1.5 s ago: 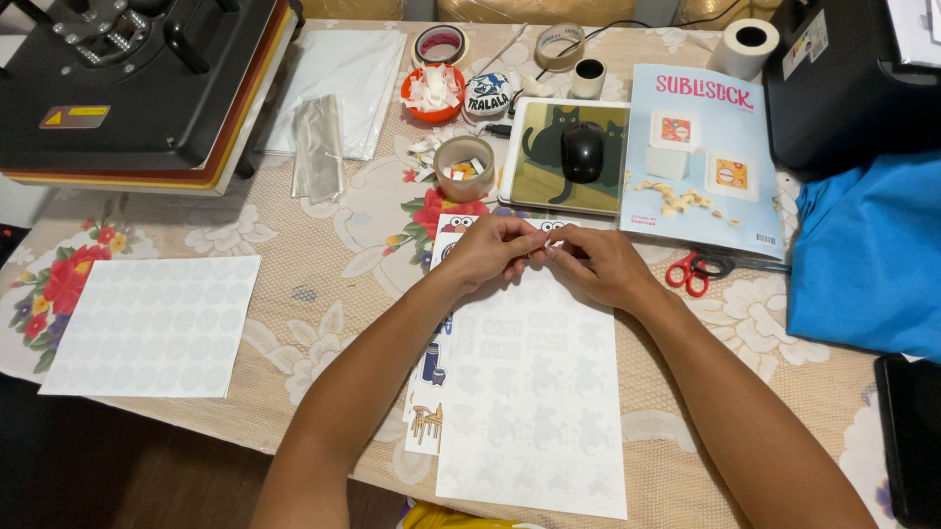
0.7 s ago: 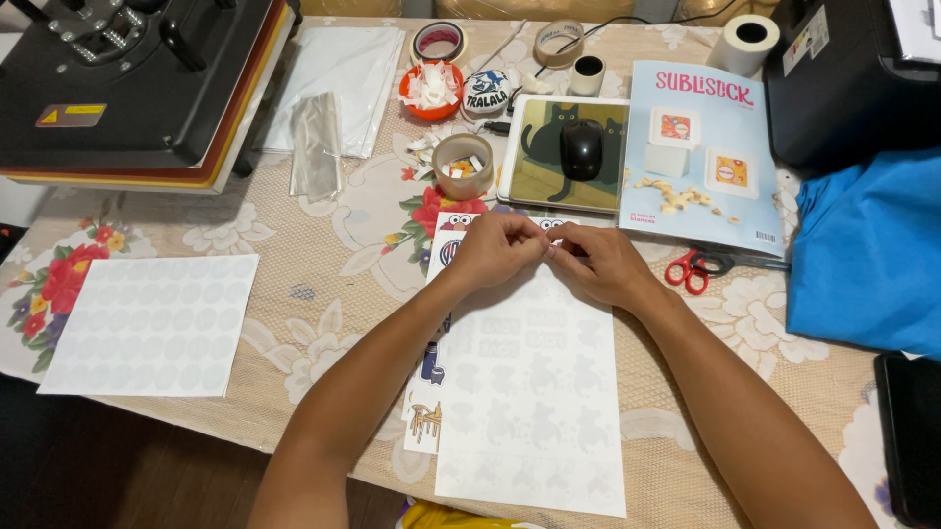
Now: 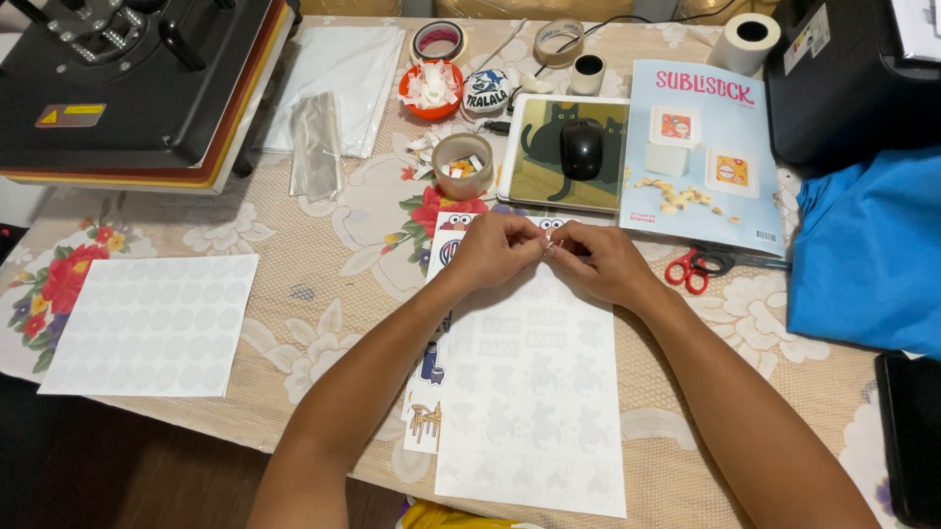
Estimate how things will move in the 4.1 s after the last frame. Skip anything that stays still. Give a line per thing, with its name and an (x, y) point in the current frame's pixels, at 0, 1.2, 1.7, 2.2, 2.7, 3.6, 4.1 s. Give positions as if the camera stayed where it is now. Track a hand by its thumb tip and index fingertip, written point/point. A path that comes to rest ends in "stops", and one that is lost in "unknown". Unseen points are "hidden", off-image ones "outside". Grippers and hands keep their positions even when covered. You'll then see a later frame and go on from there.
left hand: (542, 243)/(549, 243) (545, 237)/(549, 232) (545, 236)/(550, 229) (547, 237)/(552, 227) (549, 237)/(555, 228) (555, 252)/(559, 236) (549, 250)/(554, 224)
right hand: (549, 249)/(547, 247) (552, 244)/(544, 238) (558, 238)/(544, 235) (560, 238)/(545, 236) (560, 234)/(544, 237) (565, 236)/(555, 244) (568, 234)/(558, 241)

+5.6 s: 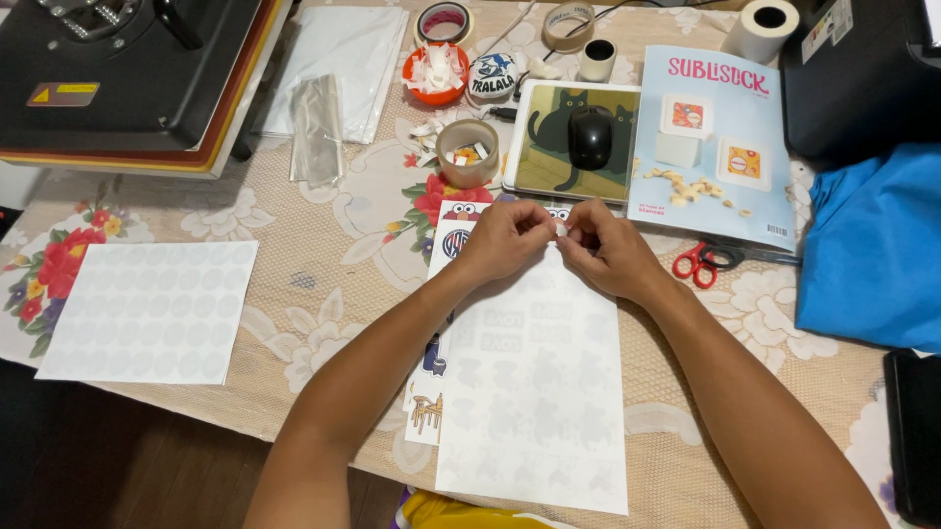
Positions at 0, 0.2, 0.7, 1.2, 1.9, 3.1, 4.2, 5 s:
left hand: (552, 232)/(556, 233) (550, 227)/(556, 231) (548, 226)/(555, 232) (554, 224)/(561, 228) (554, 225)/(560, 230) (552, 237)/(552, 240) (537, 235)/(528, 233) (410, 129)/(409, 128)

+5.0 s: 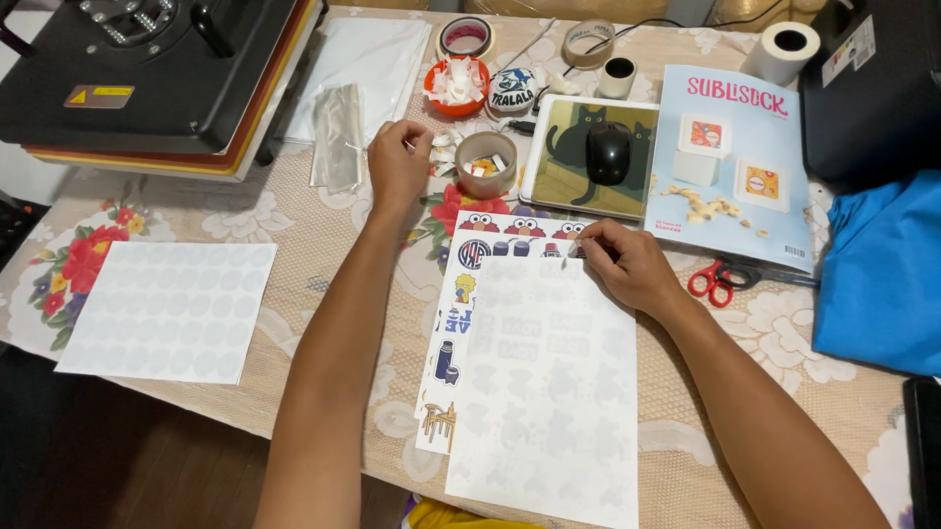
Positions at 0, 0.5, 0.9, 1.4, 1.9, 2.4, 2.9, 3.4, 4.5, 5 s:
small strip of double-sided tape: (569, 253) (578, 243) (595, 248) (578, 243) (589, 264) (588, 261) hidden hidden hidden hidden
left hand: (428, 138)/(427, 137) (577, 224)/(579, 224) (582, 250)/(582, 228) (570, 247)/(573, 228) (589, 254)/(595, 249) (590, 248)/(597, 244) (591, 246)/(600, 243) (587, 244)/(598, 237) (595, 261)/(588, 264) (594, 263)/(590, 264)
right hand: (590, 244)/(579, 244) (591, 236)/(578, 231) (584, 245)/(574, 231) (605, 227)/(584, 220) (616, 248)/(591, 215) (602, 271)/(590, 214) (591, 268)/(591, 214) (587, 272)/(592, 218) (584, 273)/(602, 213) (588, 262)/(603, 215)

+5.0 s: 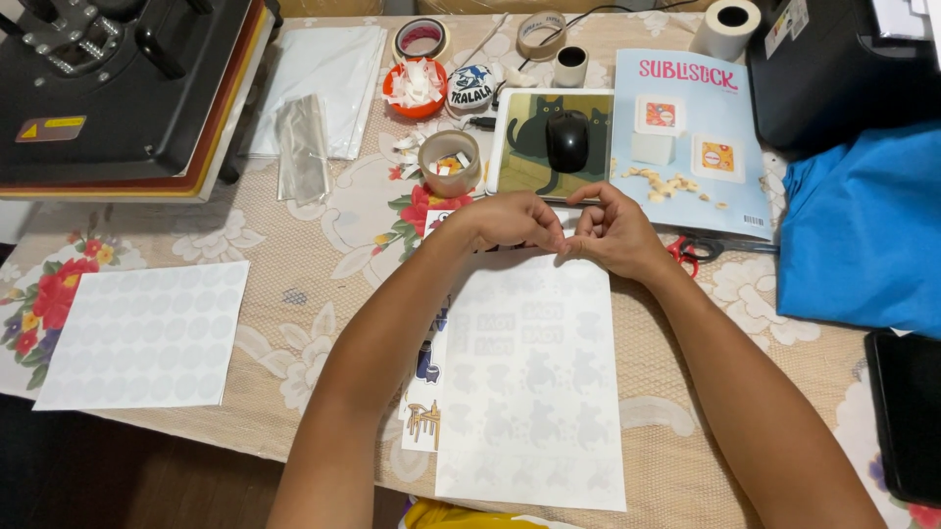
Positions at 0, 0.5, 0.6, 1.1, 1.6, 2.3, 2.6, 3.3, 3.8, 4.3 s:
left hand: (563, 248)/(560, 249) (561, 258)/(559, 248) (563, 254)/(560, 244) (560, 250)/(557, 245) (561, 258)/(551, 244) (503, 259)/(509, 242) (461, 261)/(464, 236) (470, 259)/(473, 236) (442, 186)/(435, 177) (466, 156)/(461, 143)
right hand: (559, 248)/(570, 200) (562, 243)/(567, 207) (564, 250)/(567, 211) (566, 262)/(561, 221) (566, 260)/(562, 219) (569, 254)/(564, 224) (567, 252)/(563, 227) (510, 258)/(516, 233) stops

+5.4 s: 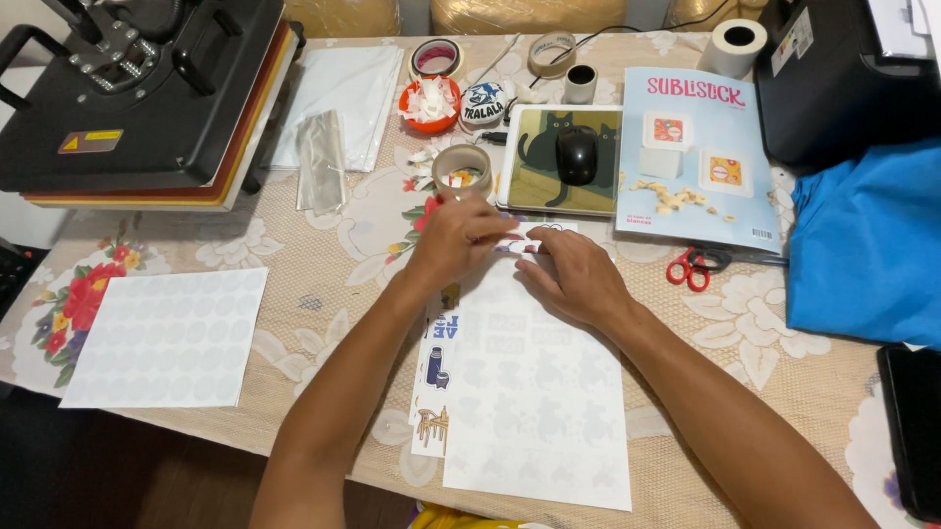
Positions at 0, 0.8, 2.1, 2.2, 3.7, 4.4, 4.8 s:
left hand: (504, 231)/(513, 227) (499, 248)/(509, 236) (505, 252)/(511, 252) (510, 253)/(514, 254) (507, 248)/(510, 248) (515, 262)/(522, 259) (477, 242)/(476, 244)

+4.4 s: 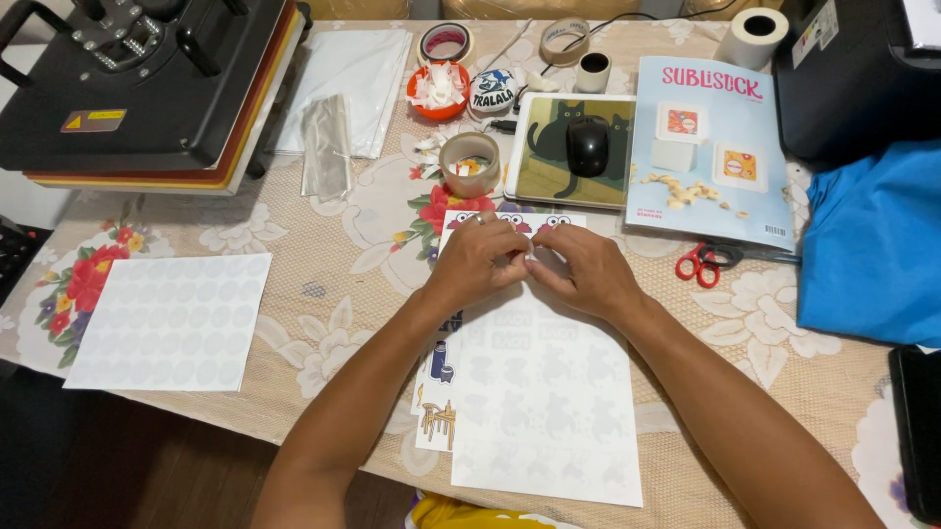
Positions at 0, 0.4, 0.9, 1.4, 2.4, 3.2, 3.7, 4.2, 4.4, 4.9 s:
small strip of double-sided tape: (528, 253) (521, 247) (524, 252) (527, 260) (516, 245) (508, 235) (508, 235) (513, 242) (513, 242) hidden
left hand: (524, 254)/(532, 250) (486, 233)/(486, 235) (413, 159)/(408, 163) (537, 250)/(545, 238) (509, 245)/(514, 236) (507, 248)/(509, 226) (506, 246)/(511, 223) (506, 253)/(506, 242) (506, 253)/(508, 245) (504, 250)/(501, 259)
right hand: (530, 257)/(525, 244) (541, 245)/(530, 241) (541, 242)/(531, 239) (536, 246)/(534, 241) (528, 263)/(531, 240) stops

